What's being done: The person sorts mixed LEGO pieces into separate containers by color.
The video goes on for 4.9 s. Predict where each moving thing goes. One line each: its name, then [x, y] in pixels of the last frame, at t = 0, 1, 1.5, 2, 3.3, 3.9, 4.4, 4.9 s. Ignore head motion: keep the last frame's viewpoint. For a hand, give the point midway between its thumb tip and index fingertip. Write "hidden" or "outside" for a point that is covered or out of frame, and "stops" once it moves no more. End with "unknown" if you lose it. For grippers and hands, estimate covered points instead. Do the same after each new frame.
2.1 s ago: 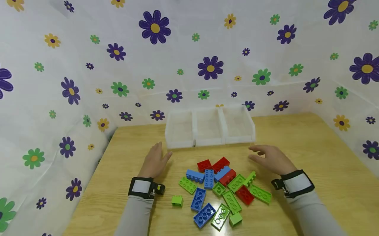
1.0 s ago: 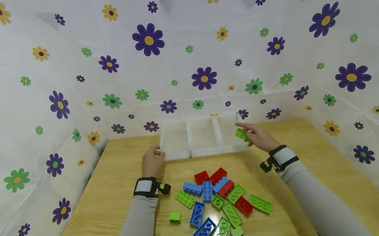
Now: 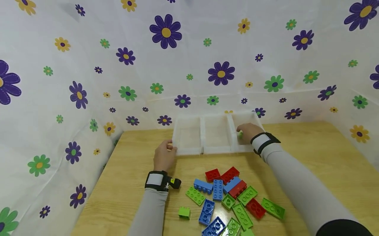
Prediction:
long red LEGO brick: [230, 175] [229, 174] [233, 158] [218, 132] [218, 137] stops
blue LEGO brick: [232, 184] [232, 184] [232, 184] [232, 184] [232, 184] [235, 179] [215, 146] [182, 139]
right hand: [231, 132] [226, 171] [226, 153] [209, 134] [217, 170] [226, 178] [201, 149] [175, 139]

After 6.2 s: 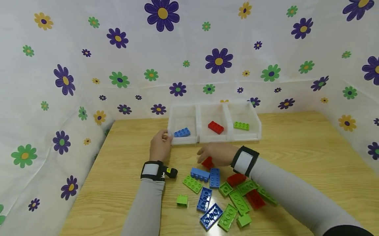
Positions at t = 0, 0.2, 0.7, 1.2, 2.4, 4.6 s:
short red LEGO brick: [208, 163] [218, 164] [228, 144] hidden [213, 133] [213, 133]
blue LEGO brick: [200, 174] [200, 174] [200, 174] [200, 174] [199, 169] [186, 120]
right hand: [198, 159] [209, 163] [215, 147] [202, 126] [191, 164] [247, 116]

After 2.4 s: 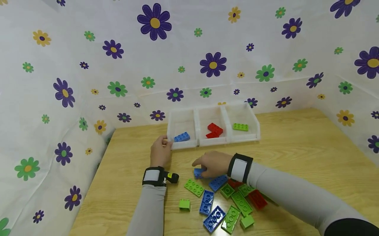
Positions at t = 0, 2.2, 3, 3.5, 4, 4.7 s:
blue LEGO brick: [199, 172] [184, 124] stops
blue LEGO brick: [219, 182] [219, 182] [219, 178] [190, 129] [189, 127] [186, 132]
left hand: [166, 137] [170, 135] [214, 175] [190, 132] [185, 126] [225, 151]
right hand: [191, 167] [245, 116] stops

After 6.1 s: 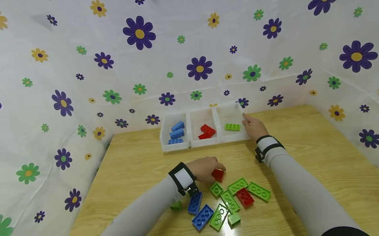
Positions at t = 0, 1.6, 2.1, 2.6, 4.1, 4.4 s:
long red LEGO brick: [218, 174] [197, 128] stops
long green LEGO brick: [259, 191] [259, 191] [259, 191] hidden [230, 131] [230, 131]
left hand: [212, 171] [176, 118] [160, 134] stops
right hand: [234, 117] [235, 117] [239, 164] unknown

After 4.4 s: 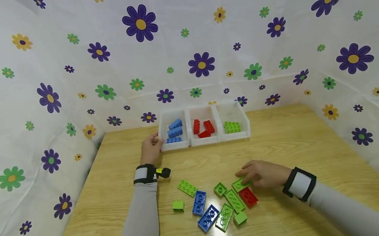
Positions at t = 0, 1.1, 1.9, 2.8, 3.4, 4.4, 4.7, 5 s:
long green LEGO brick: [240, 184] [226, 127] [230, 118] stops
left hand: [157, 134] [157, 135] [157, 134] [157, 135] [157, 135] [156, 132] [192, 170] [197, 203]
right hand: [237, 179] [220, 127] [205, 168] [215, 160] [219, 122] [233, 112] [234, 113] unknown

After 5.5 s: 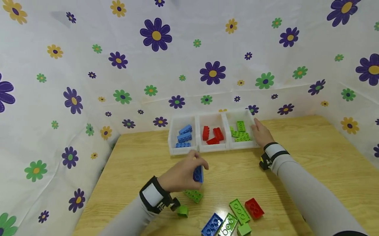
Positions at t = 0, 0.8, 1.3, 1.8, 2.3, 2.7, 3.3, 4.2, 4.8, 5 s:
blue LEGO brick: [198, 174] [190, 138] [182, 133] stops
long green LEGO brick: [194, 195] [194, 195] [194, 195] [196, 194] [200, 185] [222, 161] [247, 130] [234, 129] stops
short red LEGO brick: [254, 208] [254, 208] [254, 208] [254, 208] [254, 208] [254, 208] [254, 208] [254, 208] [254, 203] [253, 195]
left hand: [197, 173] [185, 129] [173, 134] [193, 191] [192, 182] [215, 162] [238, 131] [166, 133] [167, 140] [166, 139]

